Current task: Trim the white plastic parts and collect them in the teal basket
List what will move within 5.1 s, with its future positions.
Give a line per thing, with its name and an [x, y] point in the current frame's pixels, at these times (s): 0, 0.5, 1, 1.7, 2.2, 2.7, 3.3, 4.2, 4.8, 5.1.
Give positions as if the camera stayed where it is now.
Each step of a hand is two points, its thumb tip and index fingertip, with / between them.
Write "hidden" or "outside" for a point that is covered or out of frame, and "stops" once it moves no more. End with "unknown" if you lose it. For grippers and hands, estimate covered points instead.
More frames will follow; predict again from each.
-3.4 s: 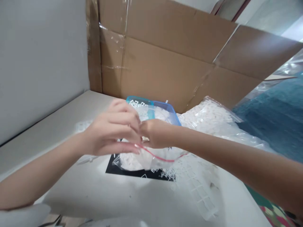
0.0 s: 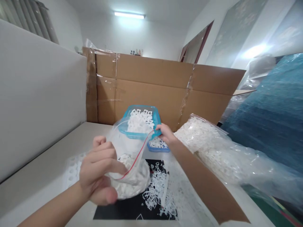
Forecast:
clear zip bag with red seal holding white parts: [129, 164] [129, 161] [132, 130] [130, 136] [130, 139] [127, 138] [123, 141] [125, 142] stops
teal plastic basket: [141, 122] [167, 120] [177, 115] [174, 123] [164, 147] [176, 107] [141, 90] [140, 97] stops
left hand: [117, 191]/[123, 174] [129, 127]/[131, 130] [138, 99]/[137, 103] [129, 124]/[131, 127] [125, 132]/[127, 134] [128, 130]/[131, 134] [131, 117]/[133, 121] [129, 120]/[131, 123] stops
right hand: [153, 119]/[153, 119] [178, 118]/[179, 118] [188, 118]/[188, 119] [187, 129]/[187, 130] [180, 155]/[178, 158] [196, 120]/[198, 119] [158, 96]/[160, 94] [160, 108]/[161, 108] [158, 106]/[161, 105] [157, 105]/[160, 104]

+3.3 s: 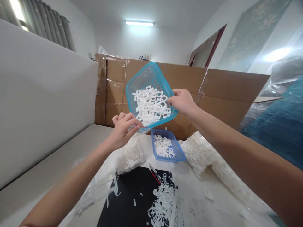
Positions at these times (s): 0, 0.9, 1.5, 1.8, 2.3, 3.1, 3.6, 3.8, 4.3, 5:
teal plastic basket: [151, 96] [149, 103] [149, 103] [149, 102] [145, 96] [144, 94] [142, 93] [143, 94] [140, 92] [141, 91]
left hand: [140, 125]/[142, 128] [137, 128]/[139, 131] [137, 128]/[139, 131] [137, 128]/[139, 130] [135, 126]/[136, 128] stops
right hand: [169, 103]/[171, 101] [171, 116]/[172, 116] [169, 114]/[172, 113] [168, 112]/[172, 111] [167, 109]/[171, 109] [166, 111]/[172, 112] [166, 111]/[172, 112] [166, 111]/[173, 112] [164, 112]/[171, 113] [163, 110]/[169, 112]

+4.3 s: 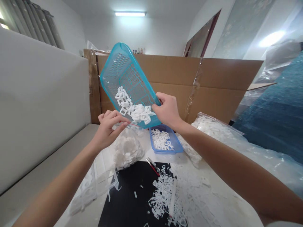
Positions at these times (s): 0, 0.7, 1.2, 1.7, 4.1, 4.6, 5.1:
clear zip bag with red seal holding white parts: [128, 148] [129, 147] [128, 147] [130, 147] [122, 141] [125, 139] [132, 144]
teal plastic basket: [131, 86] [132, 86] [137, 88] [149, 98] [172, 141] stops
left hand: [127, 122]/[129, 124] [127, 122]/[129, 124] [126, 122]/[128, 124] [124, 122]/[126, 124] [104, 107]/[109, 108] unknown
right hand: [157, 105]/[163, 106] [156, 104]/[161, 105] [158, 103]/[164, 104] [164, 106]/[168, 110] [141, 127]/[141, 130] [152, 112]/[151, 117] [164, 122]/[160, 124]

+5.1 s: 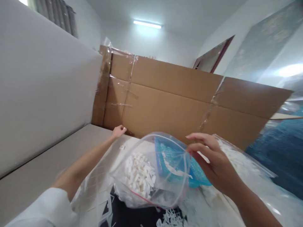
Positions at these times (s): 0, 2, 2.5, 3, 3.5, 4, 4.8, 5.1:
clear zip bag with red seal holding white parts: [144, 173] [155, 204] [163, 196] [151, 185] [141, 179] [139, 181] stops
teal plastic basket: [182, 164] [182, 164] [181, 162] [187, 152] [190, 91] [174, 85] [171, 85] [176, 83]
right hand: [193, 151]/[187, 153] [201, 175]/[195, 175] [211, 159]/[210, 157] [216, 159]/[213, 158] [223, 116]/[236, 117] [222, 114]/[241, 122] [219, 116]/[248, 127] [222, 116]/[250, 128]

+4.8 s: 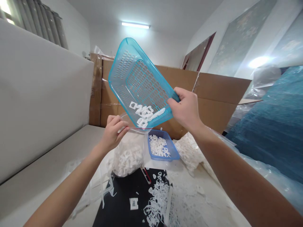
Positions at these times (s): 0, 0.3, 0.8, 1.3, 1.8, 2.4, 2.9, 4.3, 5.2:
teal plastic basket: [142, 84] [144, 83] [139, 80] [133, 79] [129, 75] [128, 78] [110, 79] [166, 144] [166, 144]
white square plastic frame part: hidden hidden hidden hidden hidden hidden [108, 219] [108, 219] [112, 210]
left hand: [129, 126]/[129, 128] [129, 126]/[128, 128] [129, 125]/[128, 128] [130, 125]/[129, 127] [130, 125]/[129, 127] [130, 124]/[129, 127] [129, 123]/[128, 126] [115, 137]/[115, 133] [112, 222]/[111, 212]
right hand: [172, 101]/[181, 104] [174, 101]/[183, 104] [173, 100]/[181, 103] [168, 99]/[178, 102] [169, 100]/[178, 102] [166, 99]/[174, 101] [170, 108]/[180, 112] [156, 180]/[157, 172] [153, 203]/[149, 204]

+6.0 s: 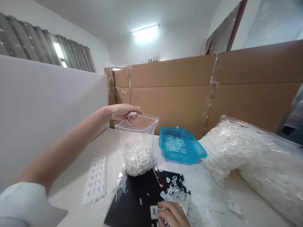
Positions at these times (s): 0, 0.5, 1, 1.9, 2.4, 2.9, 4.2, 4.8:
clear zip bag with red seal holding white parts: [137, 148] [137, 148] [141, 135] [117, 133] [106, 132] [113, 156] [107, 165] [107, 165]
teal plastic basket: [180, 145] [180, 145] [180, 145] [175, 140] [141, 146] [143, 144] [142, 148] [142, 148]
white square plastic part with dark center: [154, 212] [154, 212] [154, 212] [154, 212] [154, 212] [154, 212] [154, 200] [153, 200]
white-handled craft knife: [161, 209] [161, 209] [161, 209] [161, 209] hidden hidden outside [170, 208]
left hand: [143, 107]/[142, 119] [138, 120]/[141, 114] [141, 110]/[135, 111] unknown

